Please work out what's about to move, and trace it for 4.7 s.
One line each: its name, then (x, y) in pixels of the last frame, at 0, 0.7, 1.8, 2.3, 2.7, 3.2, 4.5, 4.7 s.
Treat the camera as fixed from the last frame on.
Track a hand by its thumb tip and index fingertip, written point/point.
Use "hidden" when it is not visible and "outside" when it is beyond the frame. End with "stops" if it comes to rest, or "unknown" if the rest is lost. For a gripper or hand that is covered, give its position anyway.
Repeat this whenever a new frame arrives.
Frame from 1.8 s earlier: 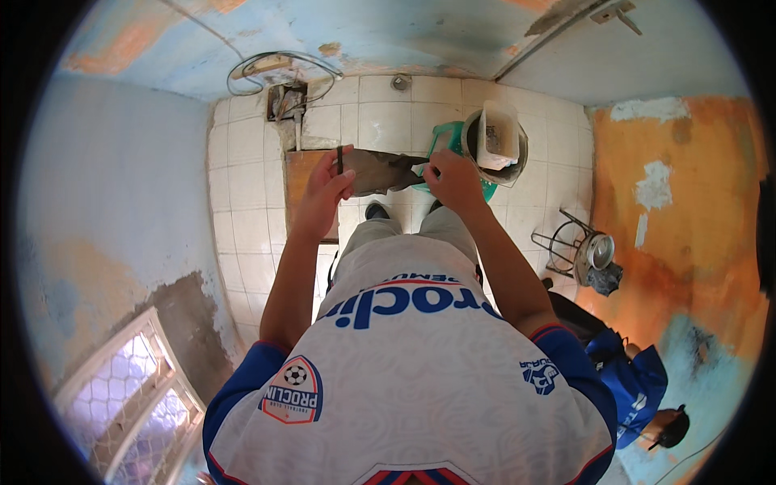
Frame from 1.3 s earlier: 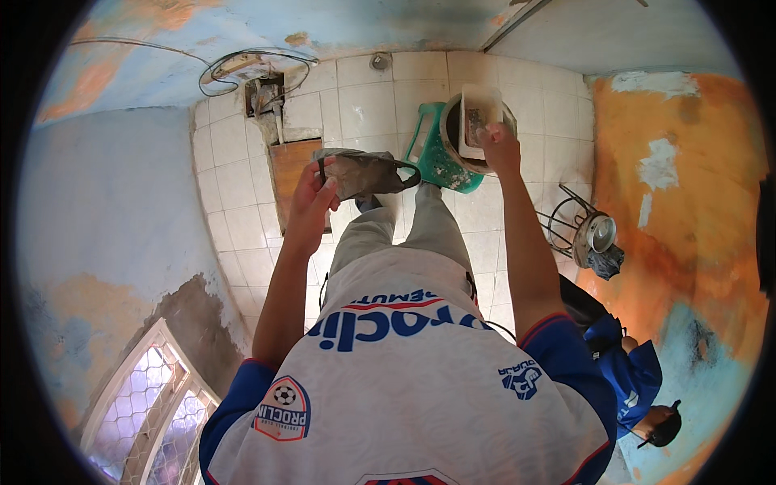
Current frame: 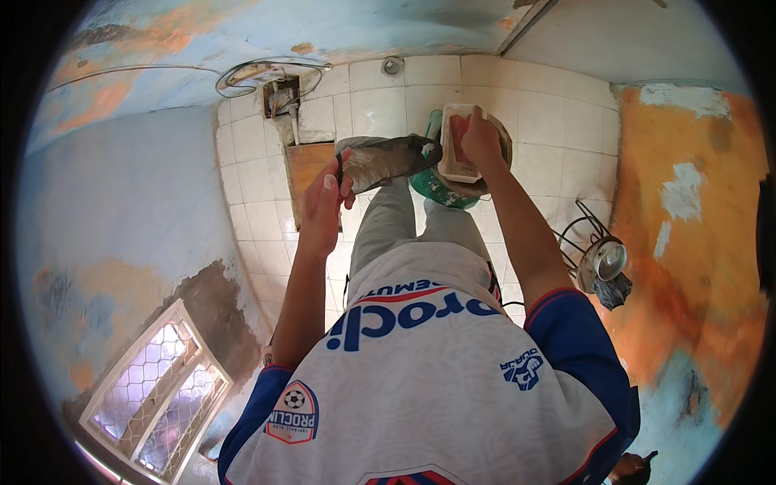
dark translucent plastic bag of powder: (386, 159) (404, 164) (393, 176) (381, 182) (373, 180) (383, 178) (414, 158) (418, 158)
red plastic scraper: (462, 138) (438, 153) (402, 151) (394, 159) (387, 157) (398, 154) (436, 145) (438, 143)
left hand: (329, 171)/(350, 153) (347, 154)/(386, 138) (305, 186)/(375, 148) (309, 183)/(375, 149) (300, 176)/(367, 153) (324, 168)/(379, 153) (346, 117)/(410, 124) (342, 114)/(409, 121)
right hand: (471, 127)/(476, 113) (475, 155)/(466, 131) (420, 160)/(415, 135) (404, 162)/(406, 139) (395, 164)/(396, 142) (402, 162)/(403, 140) (447, 151)/(447, 134) (451, 150)/(451, 138)

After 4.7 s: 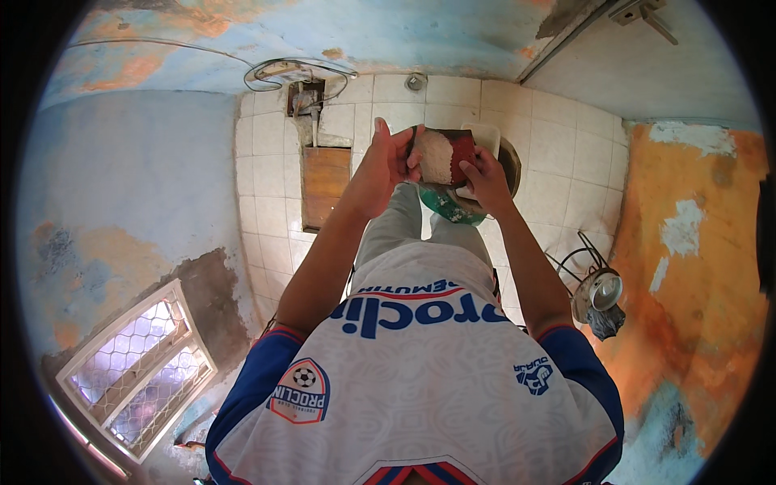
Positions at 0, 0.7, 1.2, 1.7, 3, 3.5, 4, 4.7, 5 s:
dark translucent plastic bag of powder: (430, 165) (447, 164) (443, 157) (435, 154) (428, 173) (424, 184) (388, 171) (354, 162) (358, 161)
red plastic scraper: (450, 156) (464, 152) (469, 150) (470, 144) (502, 158) (492, 157) (485, 161) (479, 159) (493, 162)
left hand: (368, 116)/(426, 131) (392, 115)/(448, 138) (370, 109)/(430, 119) (381, 120)/(438, 132) (369, 173)/(408, 166) (358, 182)/(401, 176) (305, 180)/(360, 166) (284, 159)/(333, 153) (298, 152)/(343, 149)
right hand: (461, 164)/(462, 154) (472, 160)/(472, 147) (481, 158)/(483, 149) (481, 154)/(482, 145) (511, 171)/(513, 165) (500, 167)/(504, 162) (492, 173)/(496, 169) (475, 174)/(480, 164) (496, 176)/(502, 175)

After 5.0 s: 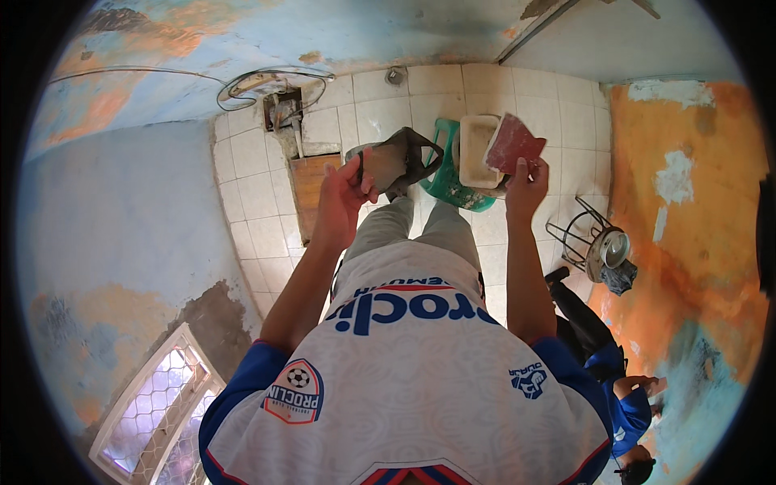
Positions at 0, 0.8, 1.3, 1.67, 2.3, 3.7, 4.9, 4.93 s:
dark translucent plastic bag of powder: (393, 162) (404, 179) (396, 176) (376, 175) (336, 181) (355, 182) (405, 167) (406, 167)
red plastic scraper: (513, 145) (406, 160) (395, 166) (407, 164) (365, 140) (383, 156) (438, 157) (440, 158)
left hand: (325, 162)/(371, 152) (330, 157)/(397, 153) (312, 157)/(382, 148) (276, 159)/(352, 140) (253, 150)/(335, 136) (324, 133)/(360, 145) (383, 113)/(412, 137) (383, 113)/(413, 137)
right hand: (519, 159)/(523, 157) (420, 169)/(415, 160) (414, 178)/(411, 170) (428, 167)/(430, 164) (386, 147)/(374, 131) (395, 160)/(393, 149) (455, 165)/(451, 158) (455, 165)/(452, 158)

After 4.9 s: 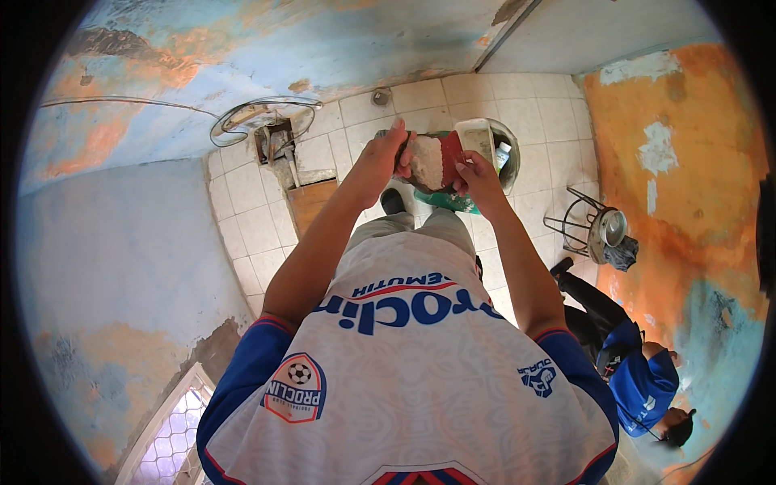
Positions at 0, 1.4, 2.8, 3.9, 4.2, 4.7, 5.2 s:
dark translucent plastic bag of powder: (418, 166) (458, 165) (418, 172) (411, 172) (407, 176) (403, 175) (397, 163)
red plastic scraper: (443, 160) (481, 156) (484, 142) (410, 169) (405, 169) (397, 169) (399, 163)
left hand: (395, 118)/(419, 141) (428, 133)/(450, 146) (365, 168)/(396, 171) (372, 162)/(403, 164) (376, 161)/(402, 164) (356, 161)/(389, 160) (334, 160)/(376, 152)
right hand: (458, 165)/(453, 159) (498, 156)/(494, 154) (487, 153)/(488, 147) (428, 171)/(417, 162) (420, 170)/(409, 160) (412, 178)/(413, 174) (423, 171)/(417, 162)

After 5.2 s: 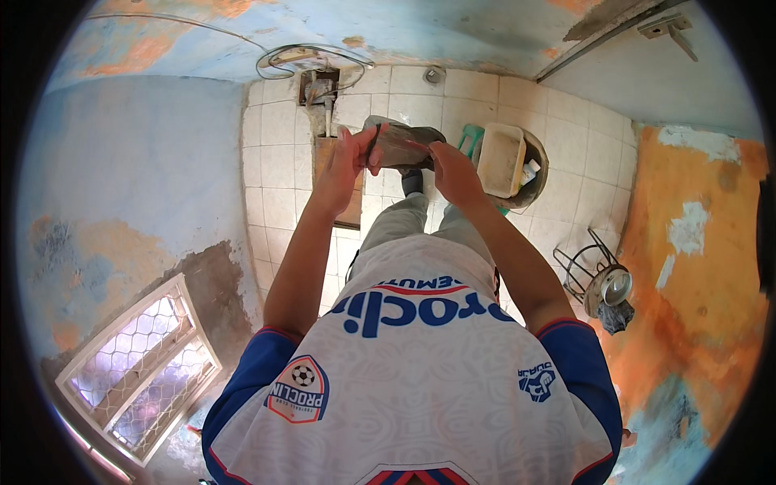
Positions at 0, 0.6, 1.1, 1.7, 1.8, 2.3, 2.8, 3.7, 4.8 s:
dark translucent plastic bag of powder: (400, 145) (414, 154) (412, 165) (422, 167) (423, 168) (433, 171) (464, 171) (470, 161) (466, 152)
red plastic scraper: (413, 145) (419, 144) (414, 156) (427, 153) (428, 155) (441, 158) (470, 162) (483, 156) (487, 155)
left hand: (332, 126)/(387, 128) (351, 114)/(407, 125) (358, 119)/(410, 134) (384, 116)/(426, 135) (389, 116)/(430, 135) (407, 115)/(433, 142) (450, 111)/(463, 142) (445, 108)/(469, 137) (437, 101)/(467, 131)
right hand: (435, 161)/(431, 150) (435, 155)/(433, 145) (432, 163)/(429, 155) (439, 159)/(436, 150) (439, 162)/(434, 152) (453, 166)/(450, 157) (481, 172)/(481, 168) (498, 168)/(494, 162) (501, 166)/(498, 163)

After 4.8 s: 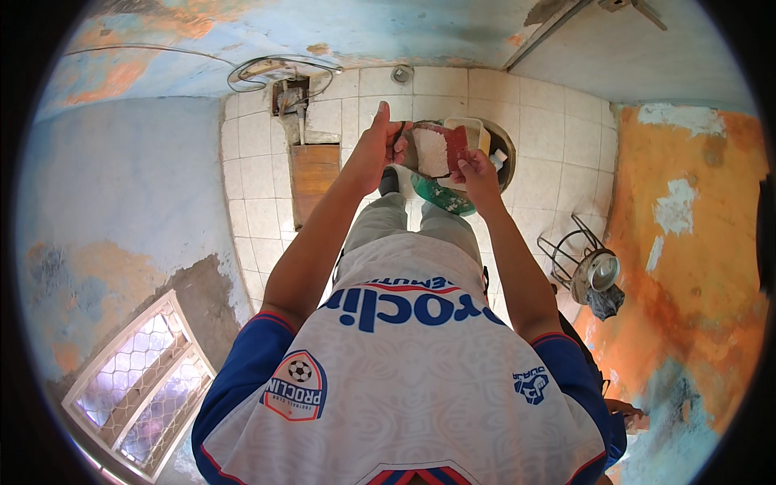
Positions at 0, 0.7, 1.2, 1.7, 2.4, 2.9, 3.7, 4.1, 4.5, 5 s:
dark translucent plastic bag of powder: (415, 150) (418, 144) (396, 157) (377, 157) (379, 160) (377, 178) (354, 212) (389, 206) (434, 200) (436, 187)
red plastic scraper: (446, 150) (466, 144) (487, 151) (483, 152) (473, 139) (439, 149) (388, 178) (429, 212) (473, 214) (474, 205)
left hand: (379, 103)/(416, 129) (378, 111)/(412, 135) (338, 136)/(377, 148) (317, 146)/(356, 152) (321, 147)/(359, 156) (333, 169)/(366, 174) (316, 204)/(345, 206) (349, 187)/(378, 199) (406, 168)/(422, 192) (416, 166)/(424, 186)
right hand: (460, 161)/(458, 158) (481, 161)/(480, 157) (496, 167)/(497, 164) (492, 163)/(491, 161) (475, 153)/(481, 151) (453, 165)/(456, 164) (404, 194)/(406, 191) (442, 231)/(443, 225) (478, 236)/(479, 233) (481, 223)/(483, 221)

